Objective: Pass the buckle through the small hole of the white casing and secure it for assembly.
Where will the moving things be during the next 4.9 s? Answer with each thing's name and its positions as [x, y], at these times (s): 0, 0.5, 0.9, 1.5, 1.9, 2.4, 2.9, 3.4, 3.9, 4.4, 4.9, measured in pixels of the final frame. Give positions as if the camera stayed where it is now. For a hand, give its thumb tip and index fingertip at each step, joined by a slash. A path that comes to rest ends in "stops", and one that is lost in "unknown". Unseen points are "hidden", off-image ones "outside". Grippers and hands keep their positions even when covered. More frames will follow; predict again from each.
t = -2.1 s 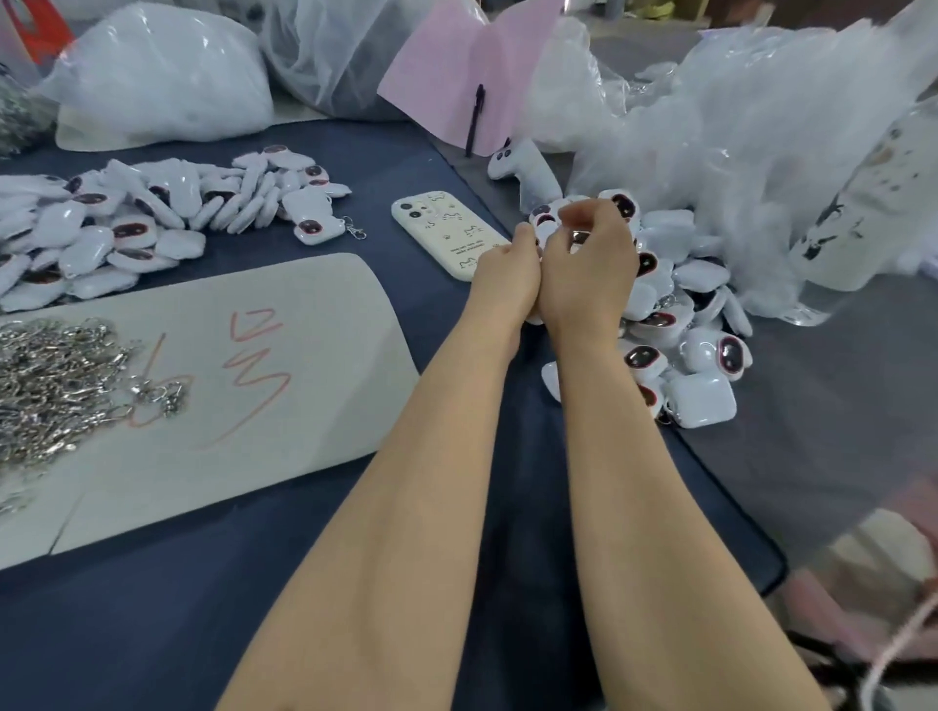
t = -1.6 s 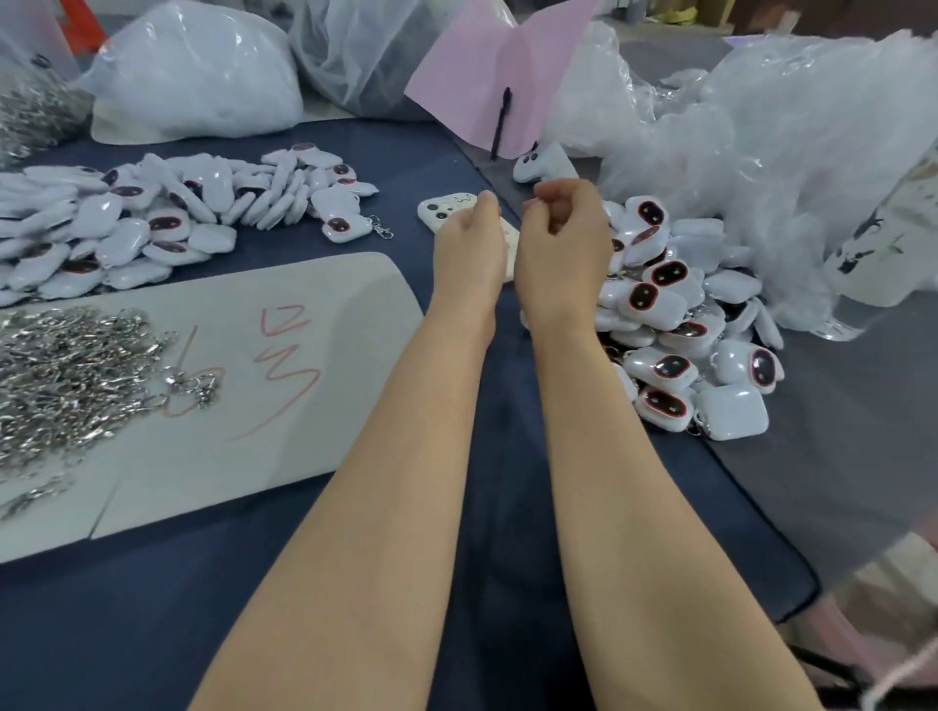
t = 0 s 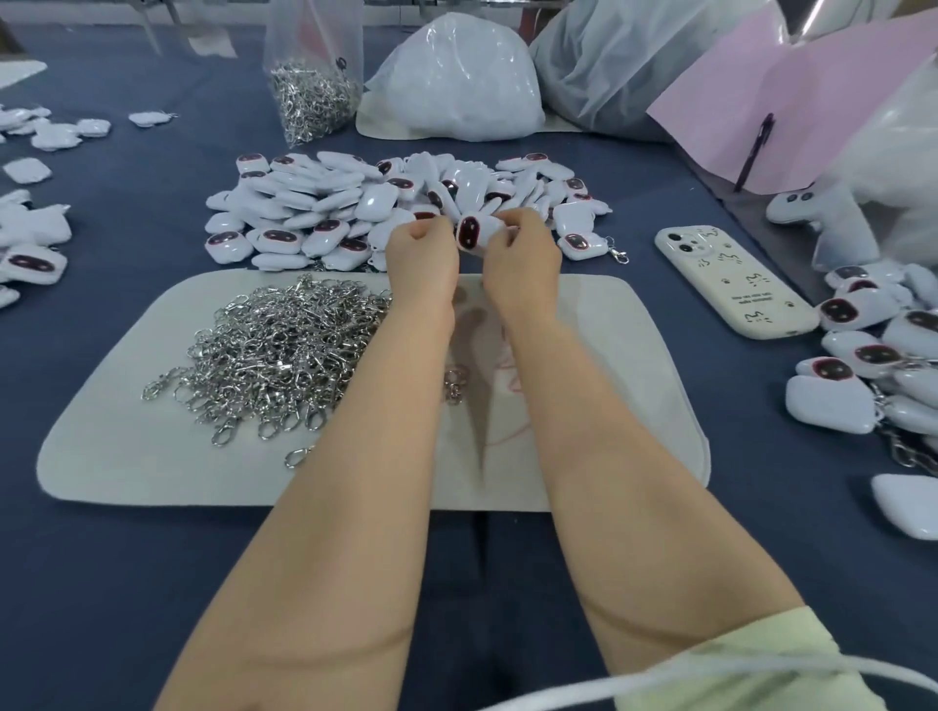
white casing with dark red window: [478, 232] [433, 263] [398, 280] [433, 269] [442, 264] [453, 282] [470, 275] [448, 281] stops
silver metal buckle: hidden hidden [431, 385] [506, 296] [506, 297] [506, 312] [510, 292] [507, 280] [487, 280] [479, 284] [479, 295]
left hand: [444, 229]/[456, 227] [439, 260]/[442, 256] [396, 266]/[407, 262] [448, 269]/[448, 262] [441, 245]/[431, 248] [439, 250]/[446, 266] [476, 273]/[480, 269] [482, 268]/[468, 256] [466, 266]/[475, 273] [461, 263]/[460, 269] [464, 261]/[468, 273]
right hand: [506, 232]/[495, 219] [481, 297]/[484, 290] [428, 389]/[443, 389] [508, 264]/[506, 267] [501, 269]/[495, 268] [510, 270]/[497, 268] [523, 278]/[513, 266] [519, 267]/[511, 254] [497, 276]/[492, 248] [479, 284]/[475, 272] [477, 281]/[481, 278]

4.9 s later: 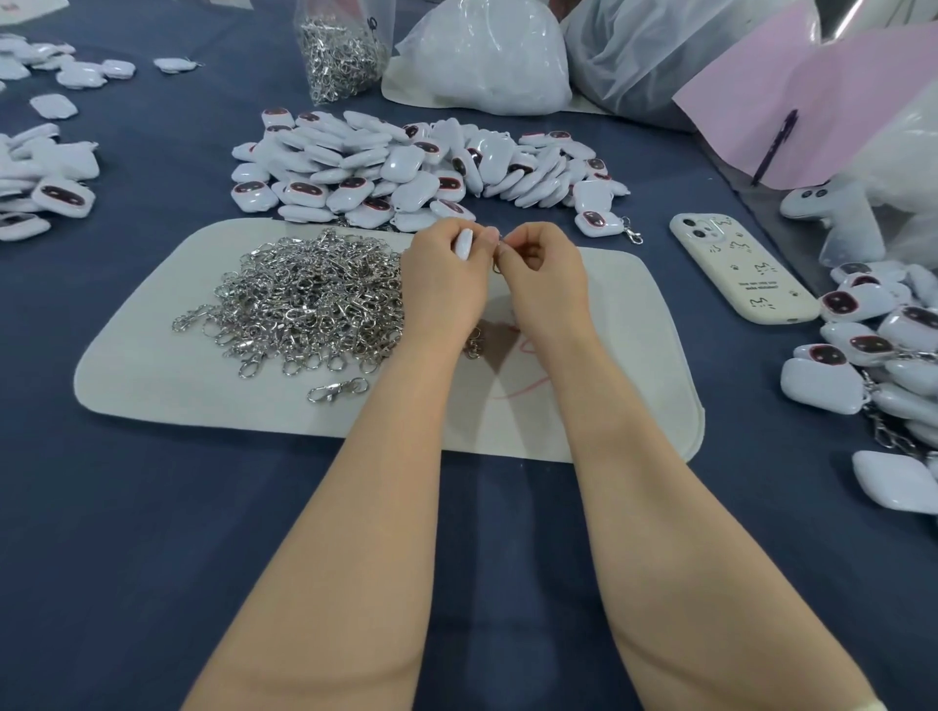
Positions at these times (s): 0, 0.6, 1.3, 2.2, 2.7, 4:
white casing with dark red window: [465, 243] [478, 250] [460, 247] [484, 250] [469, 240] [469, 255]
silver metal buckle: [500, 258] [510, 255] [501, 246] [517, 246] [504, 250] [496, 248]
left hand: [487, 224]/[490, 237] [488, 237]/[496, 242] [481, 245]/[498, 255] [488, 242]/[486, 228] [475, 237]/[479, 225] [479, 238]/[486, 251]
right hand: [498, 246]/[503, 242] [507, 243]/[509, 241] [504, 251]/[501, 244] [526, 245]/[525, 244] [510, 251]/[509, 249] [497, 252]/[500, 245]

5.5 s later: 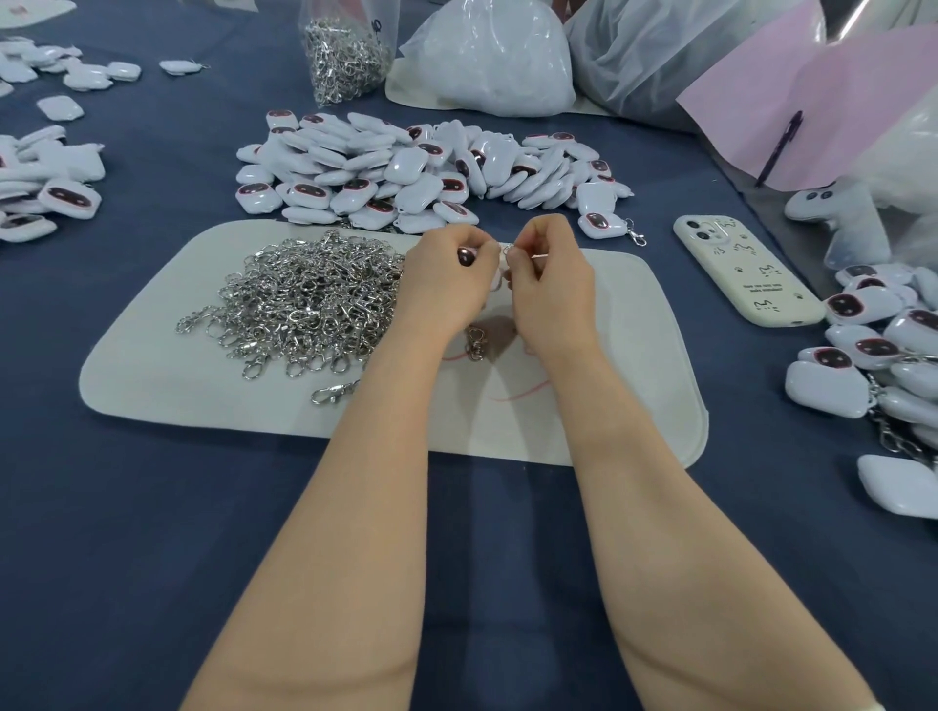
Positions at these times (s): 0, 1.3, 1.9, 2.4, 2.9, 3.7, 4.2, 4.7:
white casing with dark red window: [478, 259] [476, 255] [478, 251] [477, 254] [482, 251] [474, 229] [477, 246] [476, 252]
silver metal buckle: [511, 258] [507, 267] [506, 246] [503, 241] [505, 247] [505, 247] [500, 237] [501, 237]
left hand: [489, 241]/[500, 247] [485, 261]/[491, 241] [478, 245]/[485, 233] [475, 245]/[474, 241] [476, 245]/[475, 234] [484, 232]/[490, 209] [473, 237]/[469, 238] [474, 241]/[473, 245]
right hand: [520, 253]/[519, 246] [523, 264]/[511, 252] [508, 256]/[503, 235] [511, 240]/[506, 229] [513, 238]/[502, 229] [517, 245]/[501, 246] [503, 235]/[497, 226] [508, 236]/[498, 230]

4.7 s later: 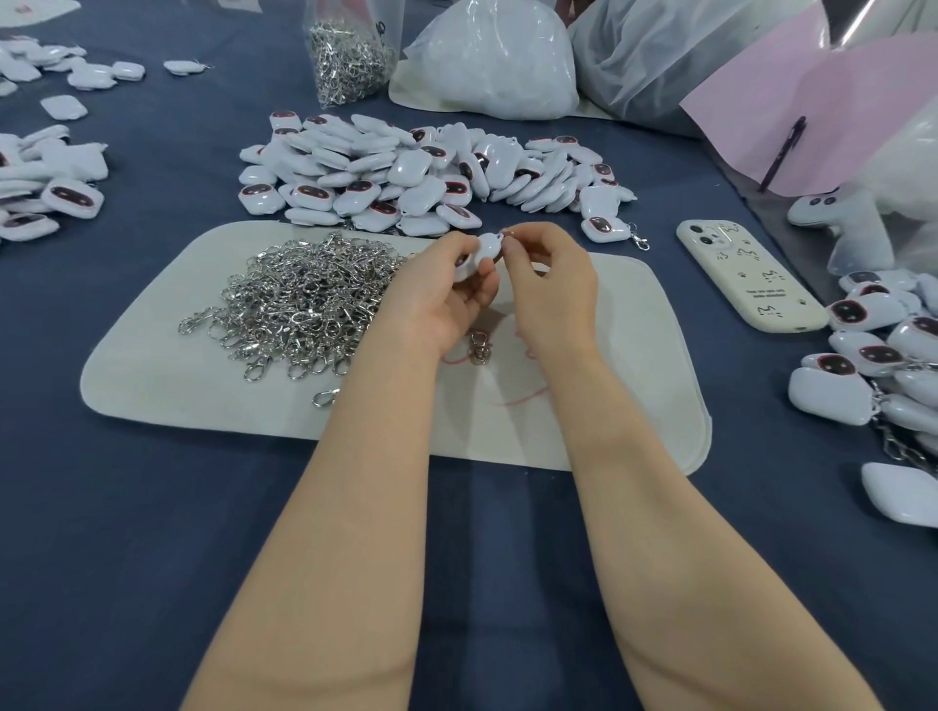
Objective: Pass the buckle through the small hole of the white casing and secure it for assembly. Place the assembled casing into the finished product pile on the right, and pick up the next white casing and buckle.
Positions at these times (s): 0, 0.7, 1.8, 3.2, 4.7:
white casing with dark red window: [479, 255] [491, 226] [487, 245] [485, 237] hidden
silver metal buckle: [504, 240] [515, 261] [508, 239] [506, 298] hidden
left hand: [478, 245]/[477, 248] [503, 224]/[493, 193] [478, 239]/[477, 238] [488, 237]/[508, 244] [415, 166]/[426, 160]
right hand: [511, 239]/[502, 234] [531, 252]/[514, 255] [514, 239]/[505, 235] [506, 242]/[495, 236] [464, 213]/[464, 190]

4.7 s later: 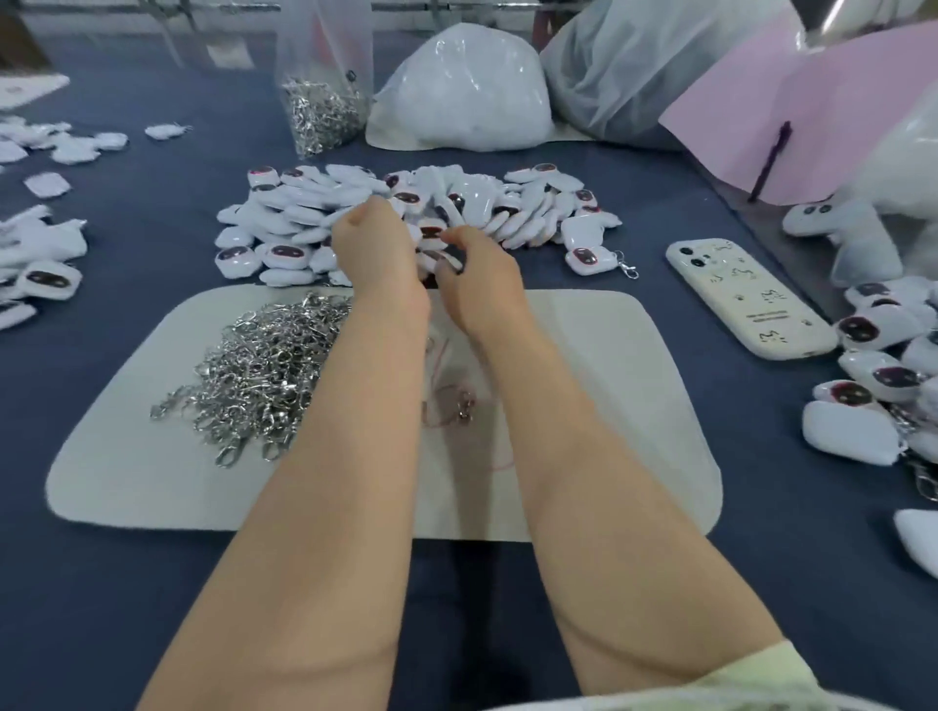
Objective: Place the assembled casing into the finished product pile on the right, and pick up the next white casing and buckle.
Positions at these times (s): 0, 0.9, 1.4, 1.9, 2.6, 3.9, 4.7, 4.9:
white casing with dark red window: [447, 258] [423, 296] [437, 305] [449, 308] [450, 295] [432, 296] stops
silver metal buckle: [465, 406] [465, 406] [513, 322] [510, 311] [500, 298] [486, 294] [483, 307] [486, 304]
left hand: [384, 221]/[394, 215] [434, 280]/[438, 273] [437, 292]/[442, 291] [466, 309]/[457, 278] [485, 299]/[493, 288] [470, 289]/[472, 290] [463, 292]/[464, 298] [464, 291]/[465, 295]
right hand: [441, 260]/[440, 235] [467, 362]/[488, 359] [520, 322]/[519, 321] [533, 298]/[512, 284] [508, 300]/[494, 290] [491, 293]/[487, 297] [484, 308]/[482, 302] [491, 312]/[483, 296]

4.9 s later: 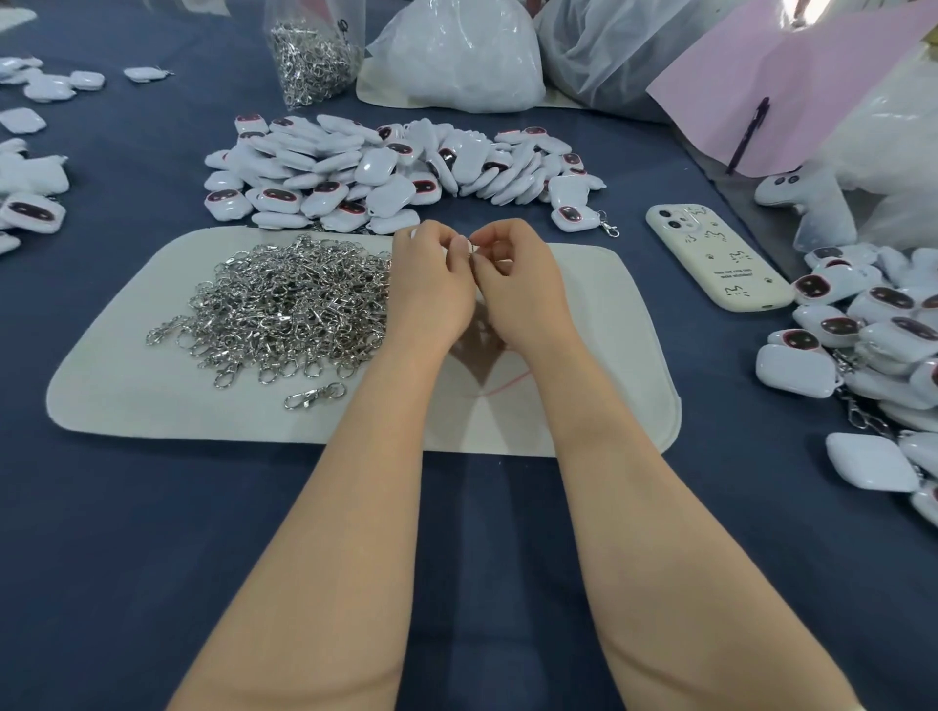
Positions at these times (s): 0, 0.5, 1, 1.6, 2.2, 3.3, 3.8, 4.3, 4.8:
white casing with dark red window: [422, 242] [420, 245] [420, 245] [435, 246] [446, 258] [456, 253] [454, 253] [454, 255] [460, 258]
silver metal buckle: [473, 246] [471, 245] [471, 247] [478, 245] [475, 247] [492, 254] [484, 257] [481, 260] [481, 266]
left hand: [453, 234]/[454, 241] [454, 231]/[455, 240] [453, 234]/[452, 240] [467, 243]/[468, 247] [463, 242]/[466, 249] [467, 257]/[464, 230] stops
right hand: [478, 256]/[471, 239] [473, 248]/[474, 240] [469, 255]/[474, 246] [487, 248]/[493, 245] [485, 252]/[485, 244] [509, 253]/[503, 246] [498, 258]/[491, 252] [495, 264]/[489, 256] [497, 271]/[487, 264]

